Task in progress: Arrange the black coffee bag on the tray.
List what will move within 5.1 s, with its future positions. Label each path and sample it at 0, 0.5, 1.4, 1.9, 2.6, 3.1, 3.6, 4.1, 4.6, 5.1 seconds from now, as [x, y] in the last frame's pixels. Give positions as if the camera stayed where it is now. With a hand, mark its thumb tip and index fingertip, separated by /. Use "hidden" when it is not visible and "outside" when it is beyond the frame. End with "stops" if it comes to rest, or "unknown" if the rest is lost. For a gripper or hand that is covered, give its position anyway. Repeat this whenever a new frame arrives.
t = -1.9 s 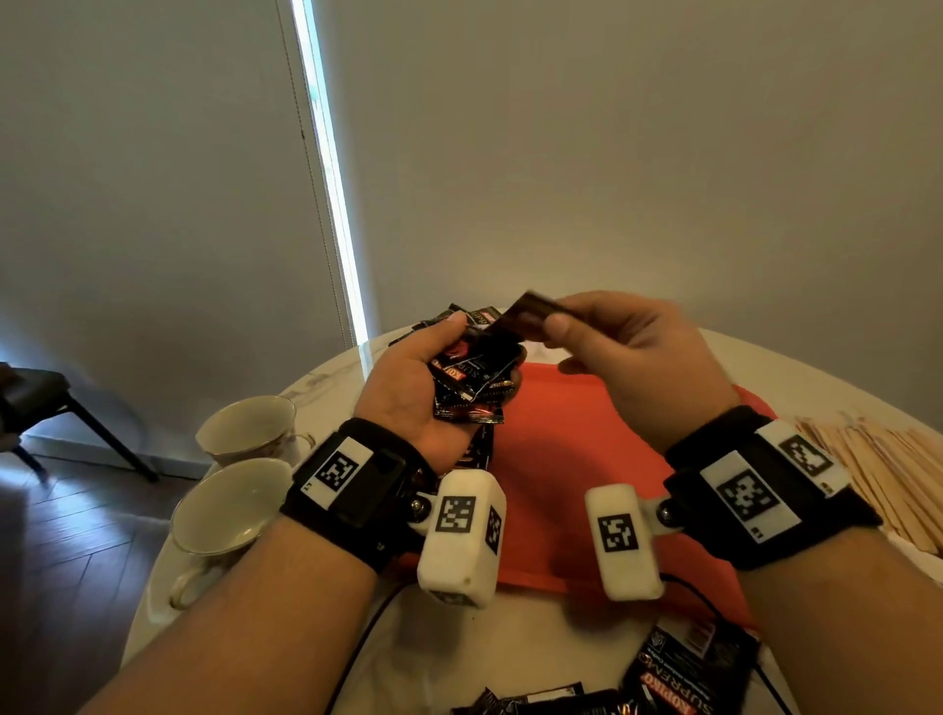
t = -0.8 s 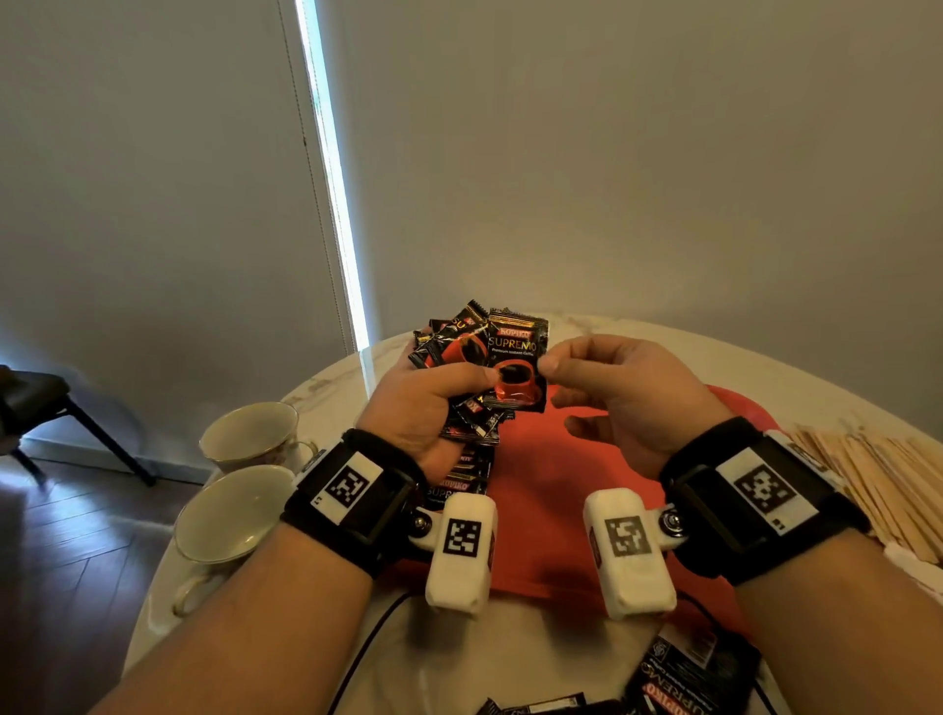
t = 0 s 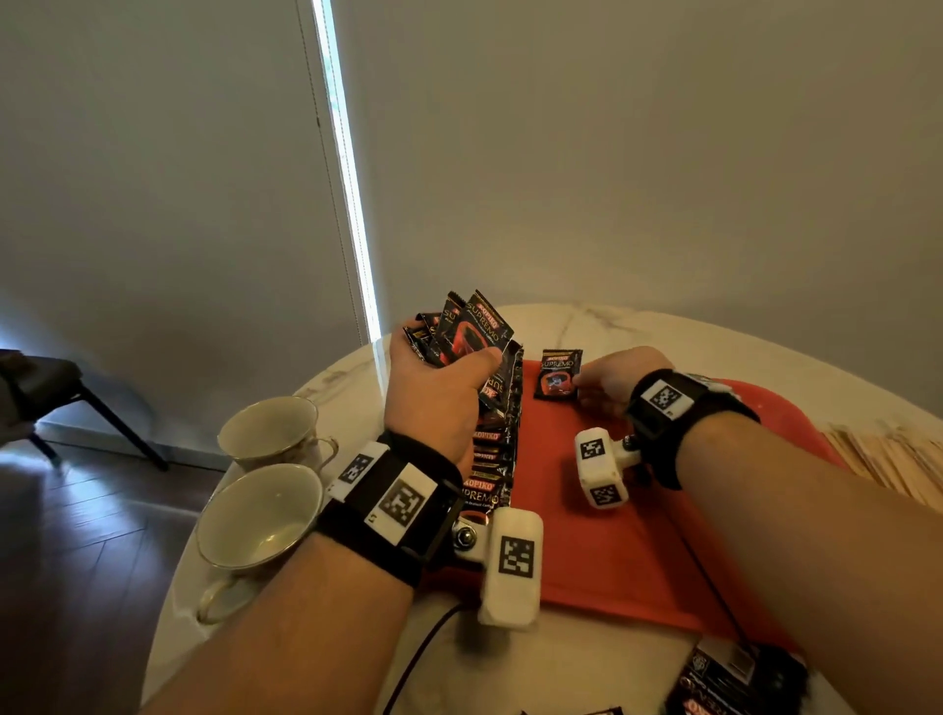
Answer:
bunch of black coffee sachets: [454, 330] [450, 333] [454, 339] [457, 340] [472, 338] [480, 343] [476, 344] [470, 337] [457, 336] [459, 334]
black coffee sachet: [558, 374] [539, 371] [545, 371] [541, 370] hidden hidden hidden hidden hidden [538, 364]
black coffee sachet: [477, 329] [470, 330] [478, 338] [480, 338] [550, 345] [547, 338] [547, 336] [543, 334] [536, 318] [571, 361]
left hand: [507, 353]/[452, 322] [500, 353]/[448, 325] [501, 363]/[460, 334] [504, 364]/[464, 336] [504, 337]/[497, 336] [528, 365]/[502, 334] [535, 378]/[510, 336] [526, 377]/[501, 334] [519, 356]/[482, 331] [505, 350]/[465, 336]
right hand: [575, 388]/[578, 386] [568, 371]/[563, 382] [566, 383]/[565, 382] [564, 374]/[569, 377] [558, 338]/[569, 330] [554, 335]/[567, 323] [550, 334]/[567, 323] [566, 312]/[562, 312] [537, 341]/[539, 336] [590, 375]/[584, 374]

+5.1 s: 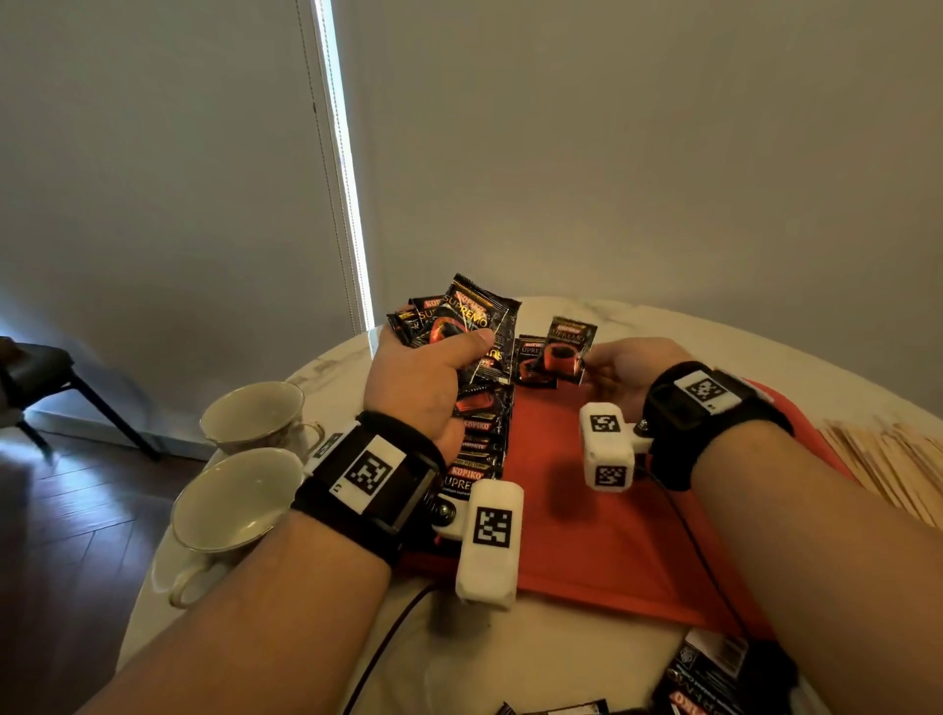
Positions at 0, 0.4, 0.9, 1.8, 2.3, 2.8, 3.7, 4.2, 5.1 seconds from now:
bunch of black coffee sachets: [451, 320] [443, 317] [446, 317] [453, 316] [457, 316] [456, 318] [444, 320] [447, 321] [465, 332]
black coffee sachet: [564, 349] [536, 369] [539, 375] [539, 375] [539, 375] hidden hidden hidden hidden
black coffee sachet: [480, 315] [470, 313] [473, 314] [509, 325] [524, 329] [525, 339] [542, 378] [535, 382] [543, 389]
black coffee sachet: hidden hidden hidden [456, 310] [467, 302] [469, 305] [447, 309] [452, 311] [539, 335]
left hand: [497, 337]/[458, 323] [491, 333]/[449, 319] [494, 338]/[452, 320] [496, 325]/[475, 320] [509, 353]/[489, 323] [508, 358]/[484, 322] [492, 345]/[460, 323] [497, 348]/[464, 325] [508, 356]/[486, 318]
right hand: [585, 366]/[579, 366] [566, 382]/[564, 379] [564, 369]/[562, 377] [549, 341]/[534, 331] [520, 352]/[541, 280] [552, 315]/[538, 322] [561, 392]/[566, 386] [560, 385]/[561, 379] [546, 318]/[548, 304]

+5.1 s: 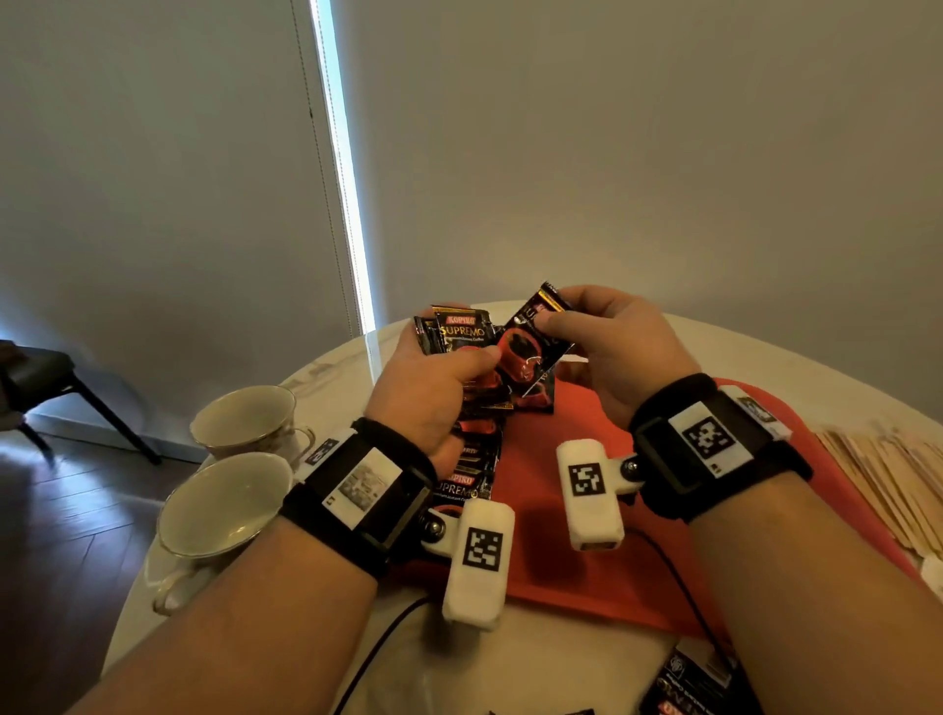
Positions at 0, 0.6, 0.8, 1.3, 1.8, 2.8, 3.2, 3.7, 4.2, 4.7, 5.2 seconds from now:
black coffee sachet: [529, 339] [535, 337] [518, 330] [559, 345] [535, 394] [532, 402] stops
black coffee sachet: [464, 335] [475, 325] [456, 324] [456, 327] [451, 324] [455, 333] [457, 332] [485, 351] [524, 331] [503, 324] [549, 340]
left hand: [500, 360]/[477, 322] [510, 365]/[491, 323] [498, 355]/[473, 329] [493, 345]/[462, 324] [491, 342]/[461, 321] [494, 350]/[464, 328] [497, 349]/[468, 329] [522, 374]/[490, 333] [511, 371]/[478, 317] [494, 362]/[461, 324] [495, 363]/[457, 326]
right hand: [538, 322]/[540, 308] [553, 294]/[545, 310] [562, 277]/[542, 308] [575, 363]/[568, 349] [560, 405]/[564, 400] [547, 406]/[558, 408] [545, 402]/[556, 405] [542, 314]/[548, 351] [546, 306]/[533, 314] [534, 316]/[540, 315] [573, 355]/[571, 340]

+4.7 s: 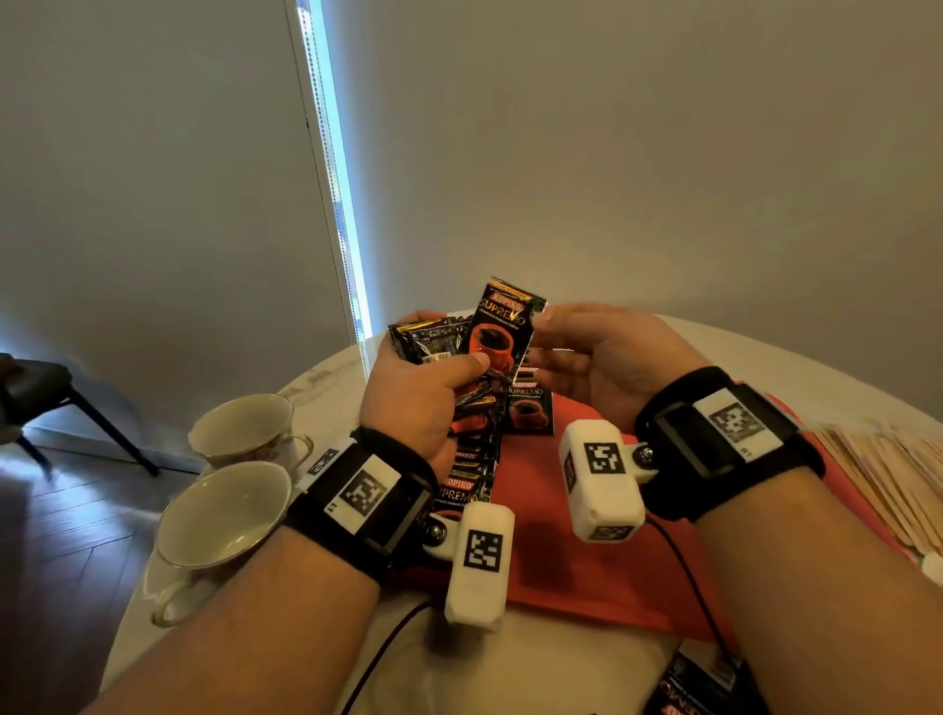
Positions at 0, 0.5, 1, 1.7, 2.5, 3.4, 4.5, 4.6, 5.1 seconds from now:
bunch of black coffee sachets: [435, 341] [440, 343] [432, 339] [445, 346] [459, 361] [471, 352] [445, 343] stops
black coffee sachet: [500, 329] [545, 344] [530, 417] [529, 426] [529, 426] [529, 426] hidden hidden hidden
black coffee sachet: [436, 341] [442, 343] [434, 340] [451, 350] [520, 350] [528, 380] [558, 385] [550, 410] [526, 432]
black coffee sachet: hidden hidden hidden hidden hidden [480, 358] [452, 351] stops
left hand: [490, 366]/[458, 329] [492, 367]/[454, 331] [485, 361]/[447, 328] [476, 369]/[458, 338] [492, 340]/[489, 346] [520, 388]/[501, 332] [483, 355]/[462, 324] stops
right hand: [530, 320]/[536, 319] [570, 358]/[567, 344] [563, 421]/[560, 416] [561, 404]/[558, 409] [548, 350]/[553, 329] [543, 371]/[535, 327] [572, 398]/[579, 393] [573, 420]/[576, 416] [554, 435]/[558, 436]

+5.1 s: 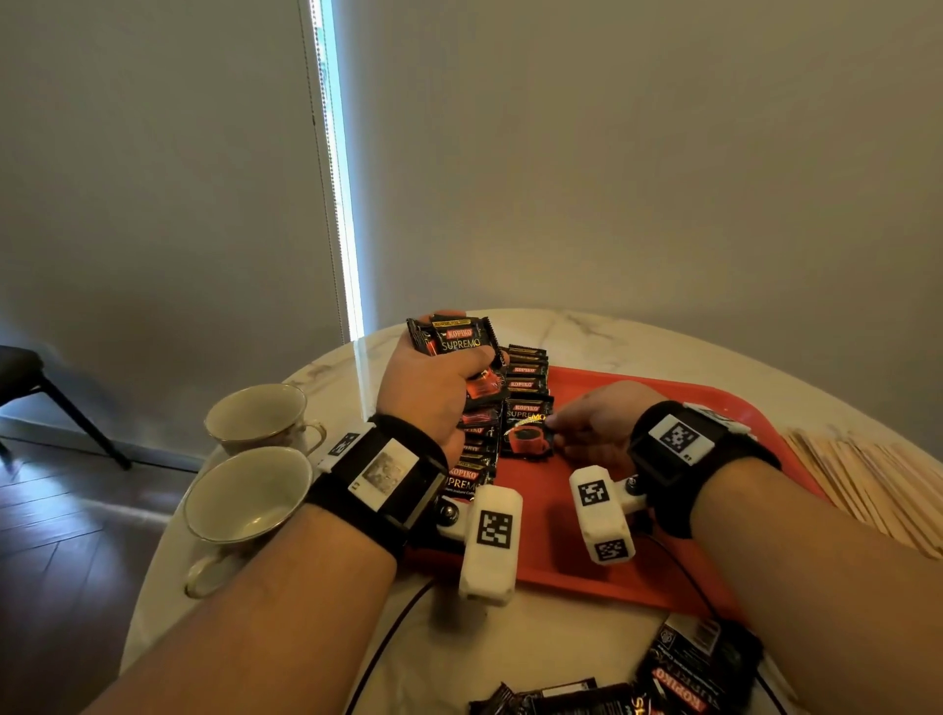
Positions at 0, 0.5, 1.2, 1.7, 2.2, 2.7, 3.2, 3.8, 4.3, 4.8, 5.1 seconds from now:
bunch of black coffee sachets: [455, 341] [458, 344] [469, 347] [481, 349] [458, 341] [451, 332] [452, 329] [453, 332] [479, 343] stops
black coffee sachet: [464, 349] [468, 353] [521, 365] [540, 369] [519, 349] [545, 429] [523, 445] [523, 445] [523, 453] stops
black coffee sachet: hidden hidden hidden [492, 350] [469, 342] [453, 332] [455, 328] [456, 331] [489, 347] [555, 368] [539, 396]
left hand: [496, 354]/[473, 327] [499, 359]/[478, 336] [520, 369]/[500, 341] [528, 396]/[511, 352] [511, 380]/[485, 344] [486, 363]/[467, 351] [489, 357]/[469, 346] [492, 357]/[470, 346] [519, 376]/[492, 350] [508, 367]/[507, 350] [517, 362]/[510, 344]
right hand: [550, 431]/[554, 432] [553, 405]/[557, 413] [526, 379]/[520, 361] [557, 340]/[544, 352] [537, 373]/[537, 357] [571, 438]/[572, 439] [553, 454]/[551, 452] [551, 441]/[553, 439] [560, 379]/[559, 390] [572, 366]/[574, 354] [540, 389]/[534, 355]

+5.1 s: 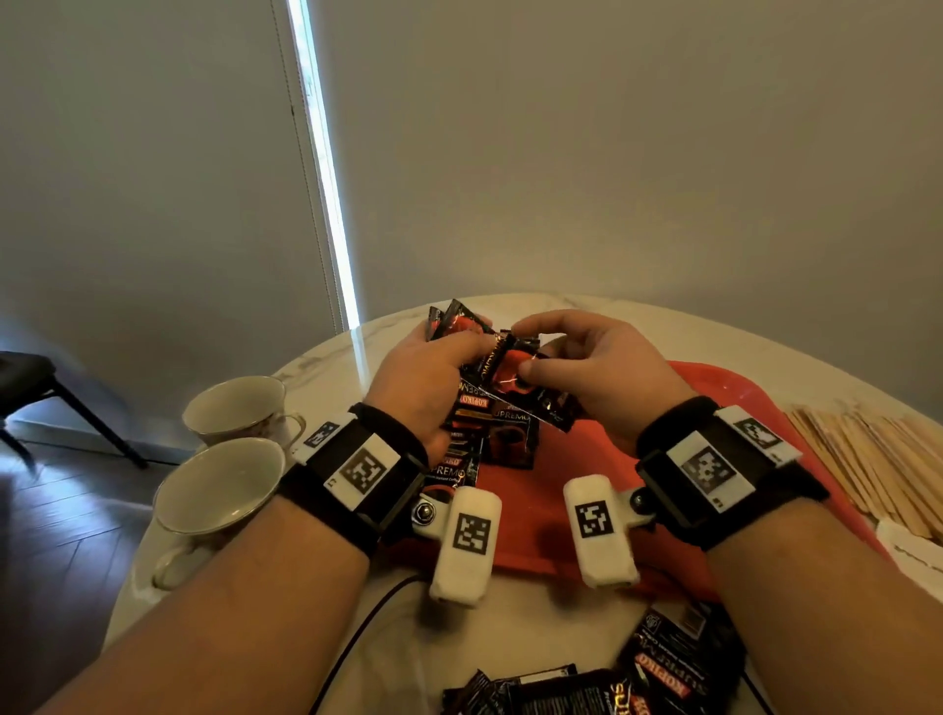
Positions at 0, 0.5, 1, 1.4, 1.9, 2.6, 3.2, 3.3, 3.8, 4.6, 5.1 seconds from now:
bunch of black coffee sachets: [461, 324] [465, 330] [447, 325] [427, 316] [429, 315] [480, 337] [461, 339] [465, 354] [476, 360] [424, 343] [421, 341]
black coffee sachet: [523, 379] [544, 348] [519, 326] [540, 395] [513, 443] [513, 454] [513, 454] [513, 454] [513, 454] hidden hidden
black coffee sachet: [466, 324] [467, 330] [452, 325] [417, 313] [418, 311] [480, 334] [535, 375] [525, 394] [540, 382] [521, 443] [506, 471]
left hand: [497, 345]/[490, 327] [515, 375]/[494, 322] [507, 364]/[479, 318] [456, 345]/[440, 324] [456, 341]/[439, 321] [499, 363]/[493, 327] [526, 346]/[516, 342] [516, 385]/[512, 354] [521, 409]/[515, 345] [461, 363]/[450, 332] [454, 361]/[444, 329]
right hand: [522, 371]/[515, 336] [559, 321]/[565, 314] [548, 303]/[547, 317] [565, 406]/[561, 401] [540, 448]/[541, 445] [554, 372]/[550, 383] [562, 368]/[557, 359] [553, 374]/[551, 370] [566, 346]/[561, 357] [545, 449]/[553, 442] [537, 448]/[540, 447]

